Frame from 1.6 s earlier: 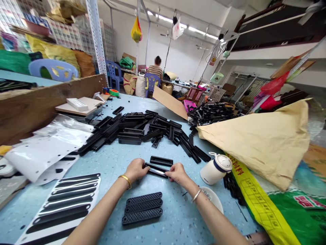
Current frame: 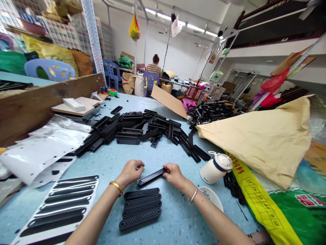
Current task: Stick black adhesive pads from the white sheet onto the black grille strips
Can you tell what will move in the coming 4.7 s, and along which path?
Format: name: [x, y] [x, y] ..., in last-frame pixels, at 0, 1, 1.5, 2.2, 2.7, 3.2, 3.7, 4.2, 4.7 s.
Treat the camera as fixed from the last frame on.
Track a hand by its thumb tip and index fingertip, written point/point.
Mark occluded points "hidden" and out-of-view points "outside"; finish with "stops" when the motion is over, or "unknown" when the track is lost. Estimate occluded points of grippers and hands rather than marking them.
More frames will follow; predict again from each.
black grille strip: [140, 220] [146, 232] stops
black grille strip: [142, 210] [147, 222] stops
black grille strip: [142, 201] [147, 214] stops
black grille strip: [142, 194] [148, 206] stops
black grille strip: [152, 177] [149, 199] stops
pinch of small metal washers: hidden hidden hidden hidden hidden [212, 203] [146, 209] [149, 209] [149, 209]
left hand: [147, 167]/[145, 167] [133, 198]/[139, 193] [131, 196]/[134, 185] [135, 200]/[136, 184] [134, 198]/[135, 184] unknown
right hand: [164, 175]/[161, 169] [168, 193]/[160, 191] [197, 200]/[193, 194] [204, 203]/[204, 201] [204, 200]/[203, 201] [206, 199]/[208, 203] [147, 211]/[142, 213] [158, 196]/[151, 197] [157, 205]/[154, 205]

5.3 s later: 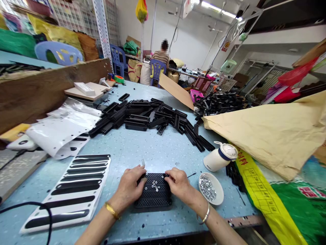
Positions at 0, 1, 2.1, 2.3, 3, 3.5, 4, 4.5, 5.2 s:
left hand: [143, 178]/[147, 173] [137, 181]/[148, 175] [130, 184]/[144, 177] [127, 186]/[143, 176] [138, 190]/[156, 181] [135, 191]/[152, 182] [133, 189]/[149, 180] [127, 191]/[145, 181] [119, 196]/[139, 182]
right hand: [167, 178]/[163, 176] [178, 182]/[169, 177] [176, 184]/[168, 177] [177, 185]/[168, 177] [169, 187]/[156, 181] [169, 189]/[157, 182] [169, 189]/[157, 182] [181, 190]/[167, 182] [178, 193]/[166, 183]

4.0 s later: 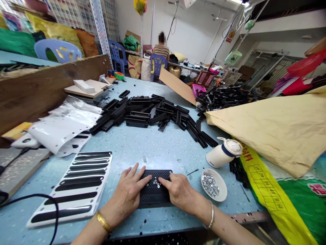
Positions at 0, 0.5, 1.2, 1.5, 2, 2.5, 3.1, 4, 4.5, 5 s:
left hand: [134, 186]/[151, 177] [128, 187]/[146, 178] [121, 192]/[141, 179] [123, 194]/[141, 178] [122, 192]/[141, 179] [137, 195]/[156, 180] [132, 197]/[147, 184] [129, 198]/[148, 185] [122, 199]/[141, 185] [122, 199]/[141, 185]
right hand: [170, 185]/[158, 178] [183, 186]/[169, 178] [180, 189]/[168, 180] [180, 189]/[168, 180] [178, 186]/[169, 183] [167, 188]/[157, 186] [174, 194]/[160, 183] [180, 196]/[167, 183] [183, 193]/[169, 183] [181, 194]/[169, 185]

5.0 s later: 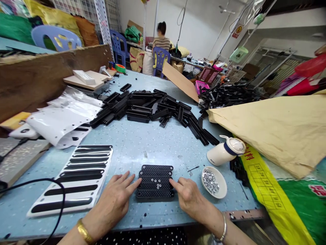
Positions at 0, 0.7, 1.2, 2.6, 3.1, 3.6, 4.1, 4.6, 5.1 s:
left hand: [124, 192]/[142, 180] [131, 194]/[144, 180] [127, 195]/[143, 182] [136, 197]/[151, 187] [135, 201]/[152, 191] [136, 201]/[154, 189] [133, 201]/[151, 187] [132, 200]/[151, 188] [120, 202]/[140, 189]
right hand: [183, 190]/[170, 180] [182, 190]/[170, 180] [183, 191]/[169, 180] [177, 190]/[165, 180] [178, 191]/[166, 184] [179, 196]/[164, 184] [180, 198]/[165, 184] [187, 199]/[171, 186] [186, 200]/[171, 188]

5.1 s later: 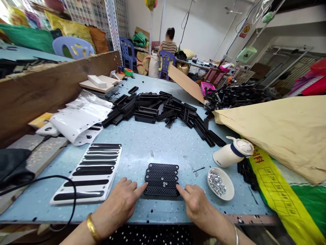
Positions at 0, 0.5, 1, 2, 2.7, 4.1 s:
left hand: [128, 196]/[147, 185] [153, 198]/[167, 188] [148, 201]/[163, 189] [145, 200]/[161, 191] [143, 203]/[160, 191] [143, 202]/[160, 191]
right hand: [191, 198]/[176, 186] [179, 195]/[166, 183] [180, 199]/[167, 184] [182, 201]/[167, 186] [194, 211]/[177, 191] [185, 209]/[179, 191]

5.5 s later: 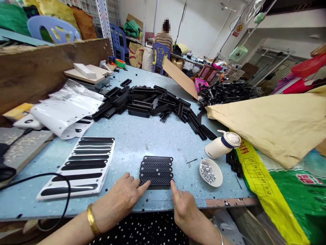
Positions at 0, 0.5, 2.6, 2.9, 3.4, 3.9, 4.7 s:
white sheet of black adhesive pads: [83, 165] [83, 165] [87, 171] [91, 161] [107, 151] [114, 150] [98, 183]
left hand: [130, 191]/[150, 182] [120, 190]/[141, 182] [45, 206]/[51, 205] [26, 206]/[38, 201] [74, 163]/[81, 151] [85, 153]/[82, 157] [62, 242]/outside
right hand: [179, 202]/[175, 181] [176, 200]/[176, 182] [136, 202]/[127, 202] [94, 187]/[88, 187] [103, 148]/[109, 156] [115, 129]/[123, 136] [99, 204]/[84, 202]

